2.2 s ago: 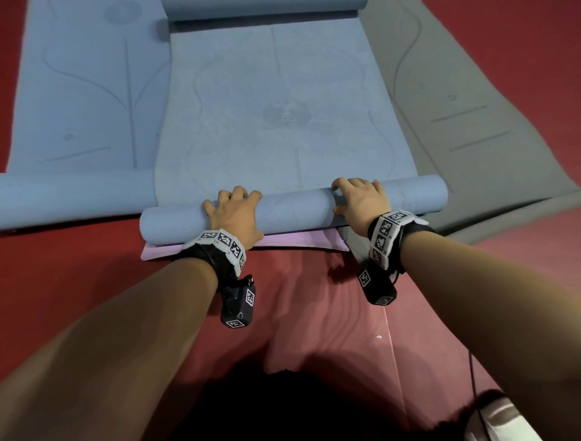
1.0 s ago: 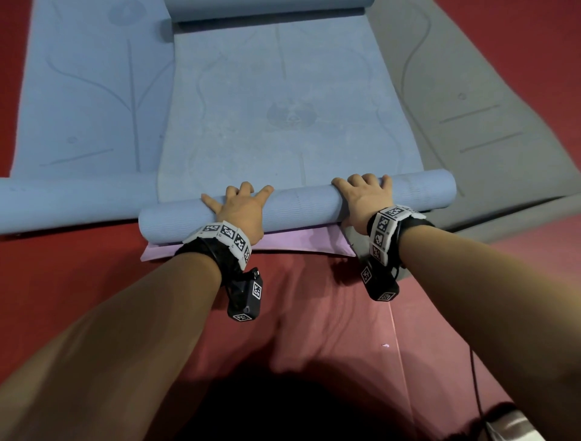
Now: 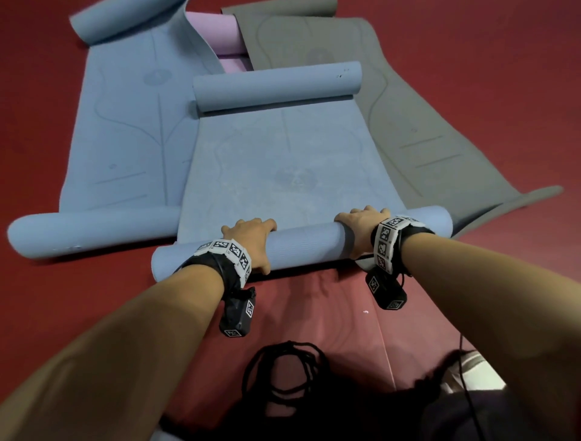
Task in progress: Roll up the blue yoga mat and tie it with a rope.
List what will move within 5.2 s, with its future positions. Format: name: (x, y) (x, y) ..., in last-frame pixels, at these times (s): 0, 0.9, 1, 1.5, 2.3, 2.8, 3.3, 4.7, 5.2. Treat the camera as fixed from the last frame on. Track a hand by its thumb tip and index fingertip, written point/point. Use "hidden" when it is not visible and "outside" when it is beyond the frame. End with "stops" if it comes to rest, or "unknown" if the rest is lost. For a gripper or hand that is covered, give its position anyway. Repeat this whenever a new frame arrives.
light blue yoga mat: (295, 200) (301, 213) (301, 213) (298, 216) (301, 210) (298, 206) (297, 204) (293, 191) (292, 186)
left hand: (268, 275)/(273, 234) (267, 284)/(276, 252) (267, 283)/(275, 251) (267, 278)/(270, 243) (266, 269)/(270, 239) (264, 251)/(267, 228) (262, 234)/(264, 222) (269, 219)/(264, 203) (267, 207)/(263, 195)
right hand: (348, 257)/(337, 227) (342, 269)/(336, 240) (341, 268)/(335, 241) (341, 261)/(342, 231) (335, 251)/(336, 231) (338, 236)/(338, 221) (334, 246)/(335, 218) (322, 206)/(323, 200) (330, 223)/(318, 190)

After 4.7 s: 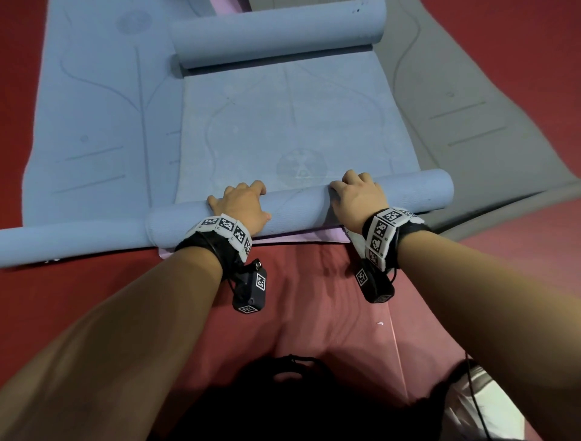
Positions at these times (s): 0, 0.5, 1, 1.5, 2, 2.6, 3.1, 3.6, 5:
light blue yoga mat: (298, 177) (297, 170) (296, 170) (297, 179) (303, 211) (305, 227) (300, 226) (300, 224) (297, 204)
left hand: (268, 212)/(261, 191) (265, 197)/(261, 180) (254, 220)/(262, 185) (252, 239)/(255, 187) (254, 285)/(258, 226) (264, 306)/(269, 255) (266, 304)/(271, 263) (263, 288)/(267, 251) (255, 219)/(262, 219)
right hand: (334, 197)/(334, 187) (343, 217)/(329, 174) (334, 219)/(328, 181) (338, 217)/(336, 186) (356, 265)/(348, 225) (349, 297)/(346, 246) (341, 288)/(337, 248) (333, 278)/(334, 236) (334, 247)/(332, 211)

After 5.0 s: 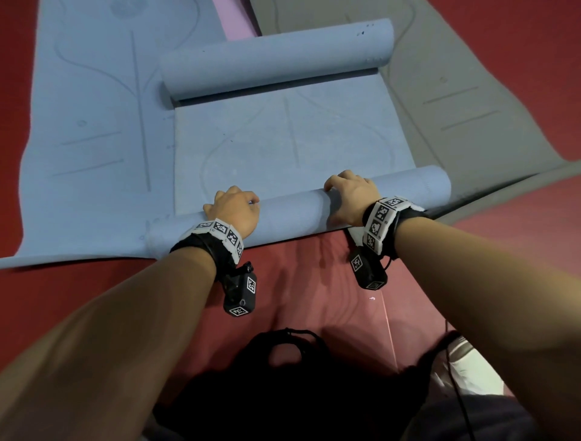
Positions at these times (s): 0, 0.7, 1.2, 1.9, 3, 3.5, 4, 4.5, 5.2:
light blue yoga mat: (292, 184) (293, 171) (292, 162) (288, 154) (301, 205) (301, 210) (299, 204) (296, 197) (296, 191)
left hand: (252, 198)/(259, 199) (267, 219)/(262, 183) (260, 195)/(258, 172) (264, 201)/(257, 165) (264, 273)/(266, 216) (270, 279)/(272, 228) (265, 263)/(267, 219) (262, 237)/(264, 206) (255, 207)/(259, 194)
right hand: (328, 224)/(326, 191) (326, 190)/(328, 178) (325, 188)/(321, 168) (329, 191)/(315, 150) (345, 256)/(332, 212) (344, 265)/(330, 212) (338, 249)/(327, 208) (336, 225)/(328, 196) (329, 218)/(330, 189)

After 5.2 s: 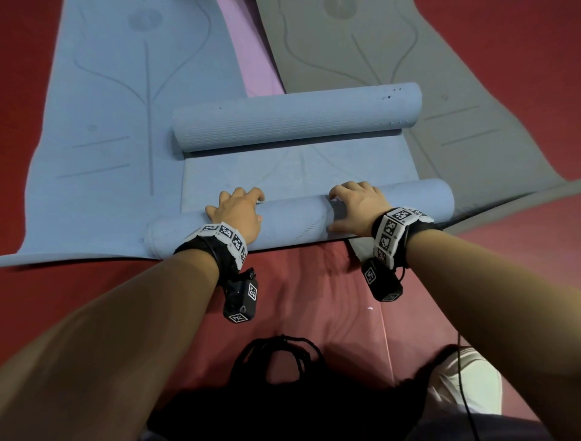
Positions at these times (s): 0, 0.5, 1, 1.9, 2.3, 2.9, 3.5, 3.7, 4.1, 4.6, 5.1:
light blue yoga mat: (298, 198) (297, 190) (297, 183) (295, 174) (295, 172) (297, 190) (299, 233) (301, 236) (299, 235) (300, 228) (298, 219)
left hand: (257, 212)/(262, 200) (271, 220)/(265, 193) (265, 213)/(264, 184) (264, 201)/(262, 171) (256, 218)/(261, 172) (249, 239)/(255, 180) (255, 289)/(260, 232) (257, 292)/(263, 238) (260, 290)/(265, 239) (259, 273)/(262, 228) (253, 247)/(258, 215)
right hand: (329, 225)/(331, 198) (328, 217)/(329, 184) (327, 193)/(328, 176) (337, 212)/(319, 160) (327, 205)/(317, 161) (338, 227)/(327, 177) (350, 270)/(329, 222) (347, 272)/(326, 226) (340, 273)/(333, 227) (334, 256)/(321, 212) (334, 232)/(324, 202)

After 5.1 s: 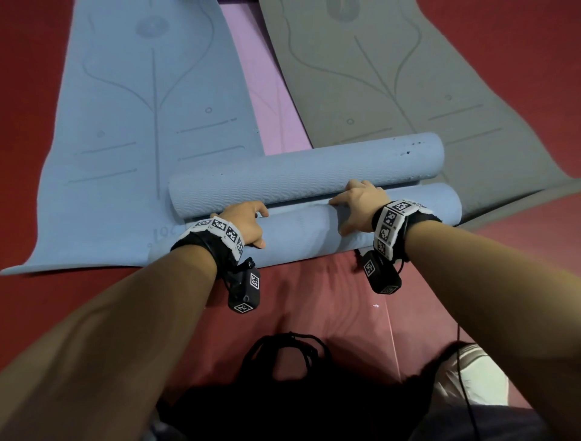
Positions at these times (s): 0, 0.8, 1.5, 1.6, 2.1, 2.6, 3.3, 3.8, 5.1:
light blue yoga mat: (304, 218) (301, 204) (301, 196) (301, 194) (300, 186) (301, 182) (304, 206) (312, 240) (314, 228)
left hand: (261, 246)/(266, 215) (265, 218)/(267, 188) (268, 198)/(277, 184) (281, 207)/(277, 188) (282, 202)/(275, 175) (279, 203)/(274, 170) (271, 246)/(280, 192) (280, 287)/(283, 229) (286, 223)/(271, 203)
right hand: (340, 231)/(330, 201) (332, 231)/(330, 192) (327, 207)/(325, 171) (326, 204)/(324, 169) (320, 179)/(325, 164) (334, 216)/(322, 163) (340, 237)/(332, 190) (351, 272)/(338, 223) (342, 250)/(329, 209)

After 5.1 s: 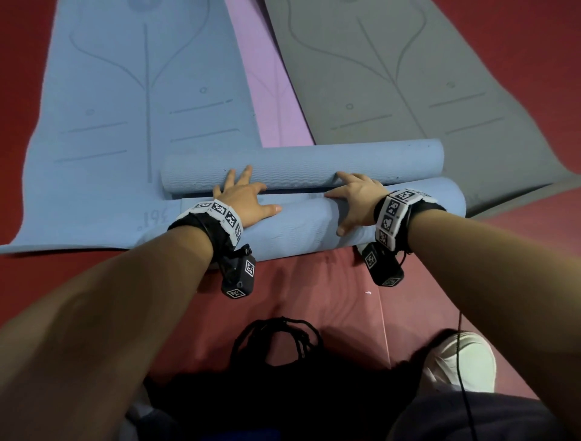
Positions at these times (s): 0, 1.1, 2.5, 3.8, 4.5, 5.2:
light blue yoga mat: (309, 213) (302, 187) (305, 214) (306, 221) (305, 198) (298, 183)
left hand: (280, 207)/(265, 187) (285, 205)/(279, 172) (271, 259)/(277, 201) (278, 196)/(269, 181) (302, 212)/(290, 180) (292, 174)/(276, 152)
right hand: (336, 236)/(324, 194) (325, 168)/(331, 156) (342, 244)/(335, 200) (338, 238)/(332, 202) (326, 180)/(335, 171) (307, 186)/(314, 157)

